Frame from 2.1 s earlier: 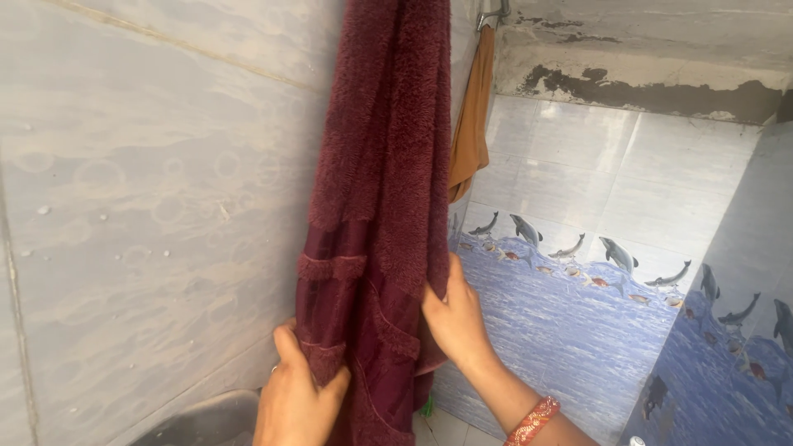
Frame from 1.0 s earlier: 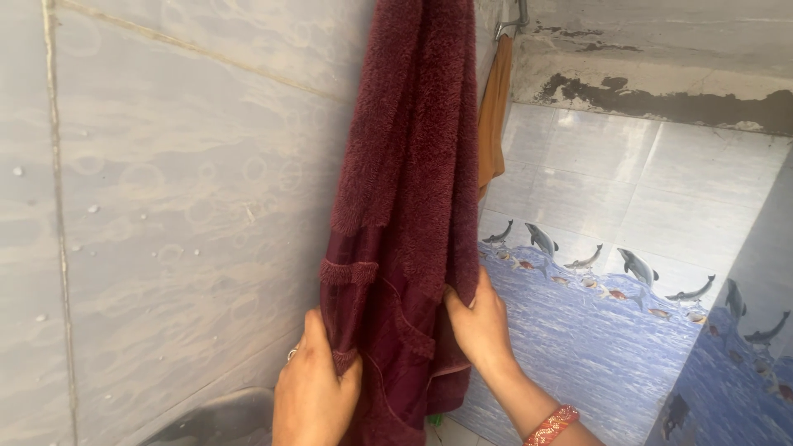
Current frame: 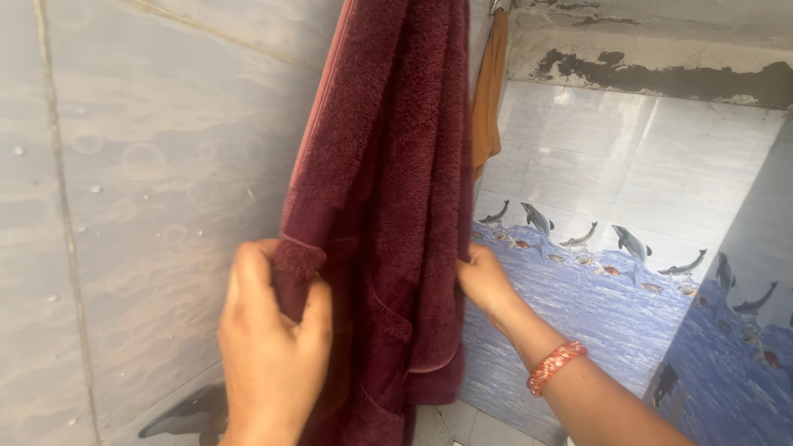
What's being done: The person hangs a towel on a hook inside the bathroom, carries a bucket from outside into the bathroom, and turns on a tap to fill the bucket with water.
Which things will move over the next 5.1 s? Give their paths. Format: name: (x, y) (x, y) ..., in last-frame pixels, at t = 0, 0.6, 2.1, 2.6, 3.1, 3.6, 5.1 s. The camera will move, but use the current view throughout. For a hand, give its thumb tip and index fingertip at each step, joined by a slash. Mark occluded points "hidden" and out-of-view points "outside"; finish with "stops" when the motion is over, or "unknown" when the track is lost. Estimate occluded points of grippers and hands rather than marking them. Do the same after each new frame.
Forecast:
maroon towel: (384, 192) (380, 200) (376, 241) (374, 254) (378, 248) (383, 250) (389, 248)
left hand: (313, 280)/(285, 257) (272, 286)/(220, 230) (372, 367)/(376, 318) (365, 375)/(374, 328) (343, 376)/(355, 314) (337, 387)/(362, 315) (379, 383)/(349, 337)
right hand: (447, 258)/(436, 256) (483, 246)/(489, 237) (454, 269)/(453, 258) (458, 275)/(453, 258) (473, 276)/(468, 258) (472, 273)/(468, 256) (438, 322)/(473, 284)

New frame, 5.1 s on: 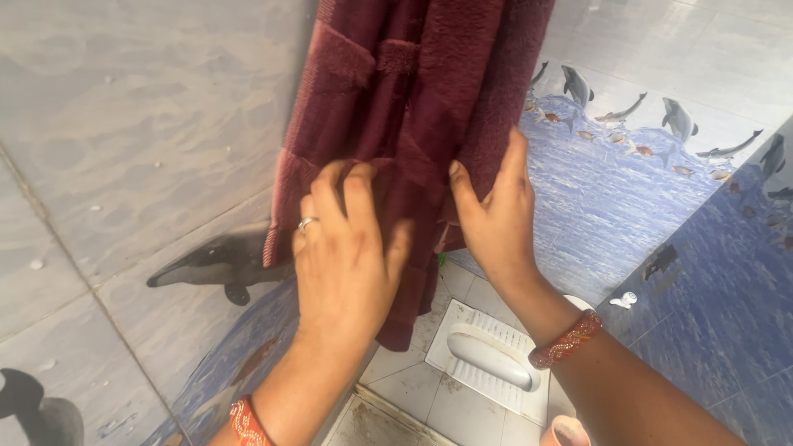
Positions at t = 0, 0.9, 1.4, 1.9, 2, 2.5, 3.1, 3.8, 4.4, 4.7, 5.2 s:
maroon towel: (415, 68) (422, 87) (389, 75) outside (416, 6) hidden outside outside outside outside outside
left hand: (394, 224)/(363, 169) (353, 276)/(359, 197) (355, 254)/(314, 202) (324, 167)/(261, 123) (326, 150)/(280, 126) unknown
right hand: (461, 171)/(507, 131) (488, 181)/(531, 150) (468, 204)/(457, 195) (431, 183)/(421, 181) (391, 200)/(391, 203) outside outside outside outside outside unknown

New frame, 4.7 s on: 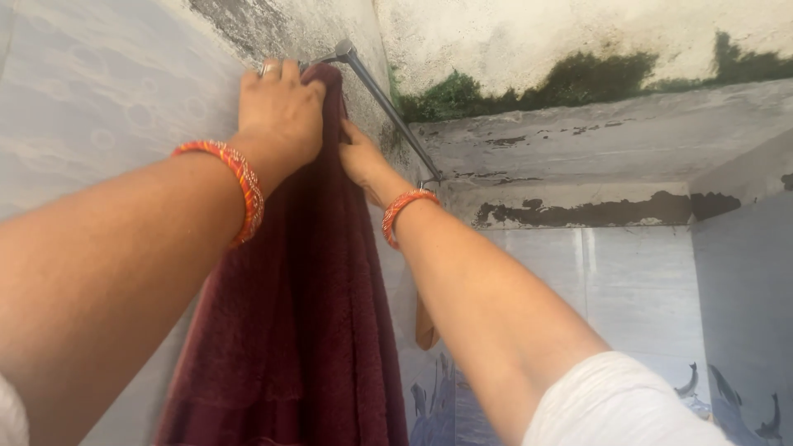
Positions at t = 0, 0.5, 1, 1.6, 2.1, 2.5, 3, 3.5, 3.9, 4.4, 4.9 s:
maroon towel: (304, 334) (311, 311) (331, 320) (326, 329) (330, 330) (309, 324) (304, 330) (328, 325) (346, 327) (331, 334) (345, 353)
left hand: (309, 120)/(307, 93) (304, 74)/(290, 57) (332, 112)/(340, 80) (320, 112)/(320, 98) (324, 141)/(316, 132) (348, 142)/(307, 116) (332, 102)/(303, 95) (324, 109)/(327, 80) (336, 103)/(334, 94) (332, 119)/(325, 105) (324, 228)/(328, 169)
right hand: (338, 145)/(334, 121) (368, 122)/(361, 89) (351, 118)/(338, 116) (369, 137)/(360, 113) (351, 114)/(342, 108) (348, 137)/(346, 120) (361, 173)/(355, 148) (367, 134)/(360, 98) (368, 120)/(365, 91) (369, 128)/(363, 115) (364, 207)/(354, 196)

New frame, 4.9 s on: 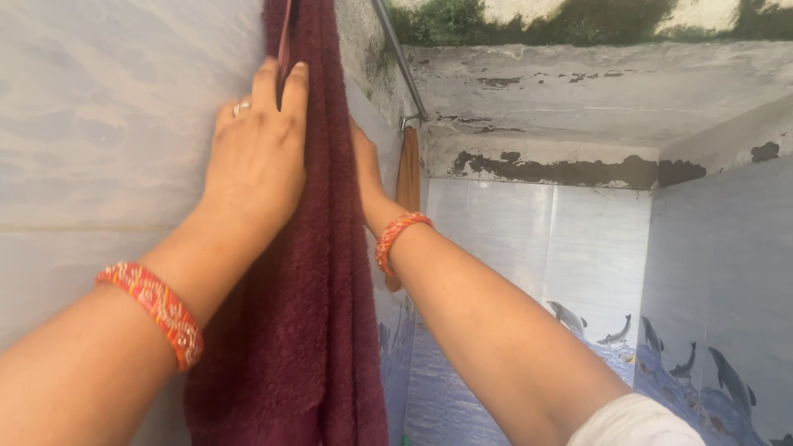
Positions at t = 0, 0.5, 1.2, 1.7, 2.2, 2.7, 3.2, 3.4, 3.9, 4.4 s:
maroon towel: (304, 273) (313, 285) (288, 279) (283, 283) (313, 304) (262, 301) (246, 302) (247, 304) (268, 306) (295, 288)
left hand: (285, 130)/(291, 56) (352, 196)/(268, 160) (304, 187)/(226, 168) (228, 162)/(203, 114) (325, 194)/(285, 177) (259, 167)/(222, 59) (258, 141)/(228, 138) (309, 173)/(241, 138) (292, 204)/(261, 152) (271, 197)/(251, 148)
right hand: (333, 118)/(322, 105) (353, 159)/(331, 167) (349, 191)/(349, 179) (293, 165)/(349, 107) (348, 183)/(361, 171) (324, 212)/(312, 212) (315, 248)/(318, 234) (309, 247)/(304, 241) (310, 238)/(296, 239) (373, 233)/(355, 236)

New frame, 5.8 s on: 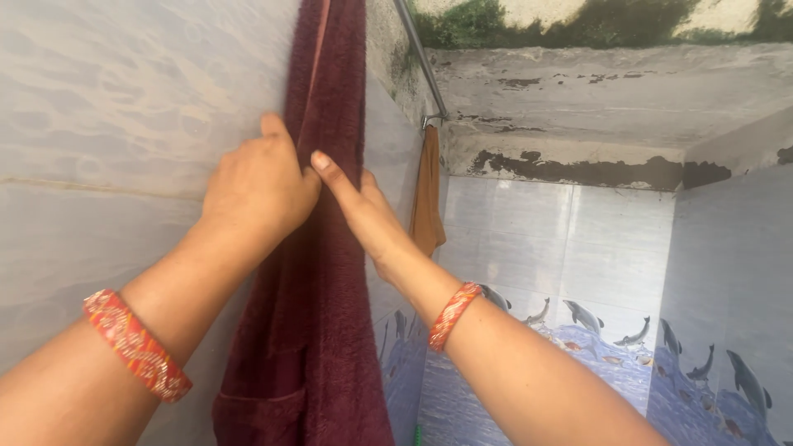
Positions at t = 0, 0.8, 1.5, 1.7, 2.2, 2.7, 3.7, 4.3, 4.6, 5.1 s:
maroon towel: (310, 260) (326, 263) (285, 261) (279, 264) (266, 268) (266, 277) (309, 266) (313, 274) (323, 274) (327, 267)
left hand: (314, 171)/(271, 139) (277, 151)/(290, 119) (270, 151)/(247, 120) (266, 152)/(243, 118) (330, 156)/(273, 137) (292, 187)/(264, 145) (323, 195)/(287, 160) (309, 209)/(300, 173) (317, 215)/(331, 144) (335, 260)/(340, 196)
right hand: (325, 165)/(348, 168) (370, 169)/(386, 162) (329, 221)/(352, 191) (335, 234)/(364, 208) (287, 247)/(296, 222) (330, 245)/(330, 243) (340, 229)/(351, 189) (349, 242)/(368, 192) (357, 228)/(356, 209) (367, 212)/(365, 211)

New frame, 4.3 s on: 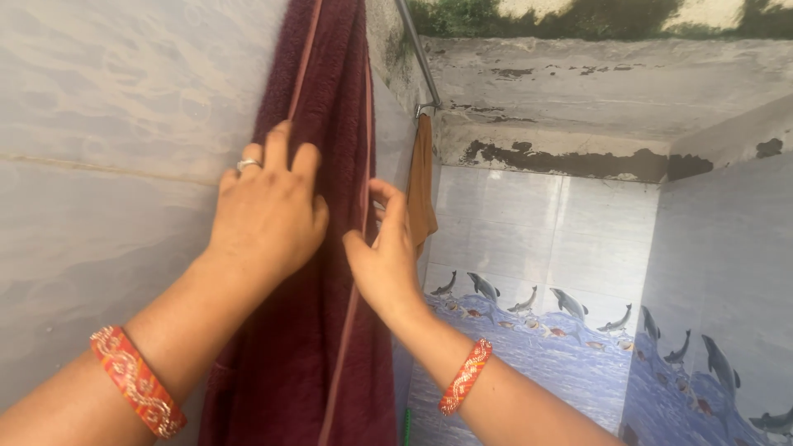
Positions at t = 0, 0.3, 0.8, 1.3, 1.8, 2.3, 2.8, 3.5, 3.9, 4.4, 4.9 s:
maroon towel: (316, 266) (325, 266) (330, 258) (330, 256) (323, 245) (330, 254) (326, 283) (323, 314) (322, 331) stops
left hand: (312, 201)/(301, 163) (320, 206)/(333, 133) (339, 252)/(343, 187) (346, 249)/(337, 216) (312, 290)/(312, 220) (327, 308)/(317, 220) (290, 342)/(298, 266) (281, 439)/(280, 357) outside/(286, 368) outside/(289, 370) outside/(270, 411)
right hand: (352, 233)/(371, 182) (359, 218)/(357, 199) (369, 202)/(366, 200) (354, 205)/(388, 162) (325, 219)/(351, 188) (339, 234)/(360, 195) (331, 258)/(357, 209) (339, 289)/(363, 248) (338, 302)/(365, 265) (337, 318)/(352, 283) (326, 349)/(359, 305)

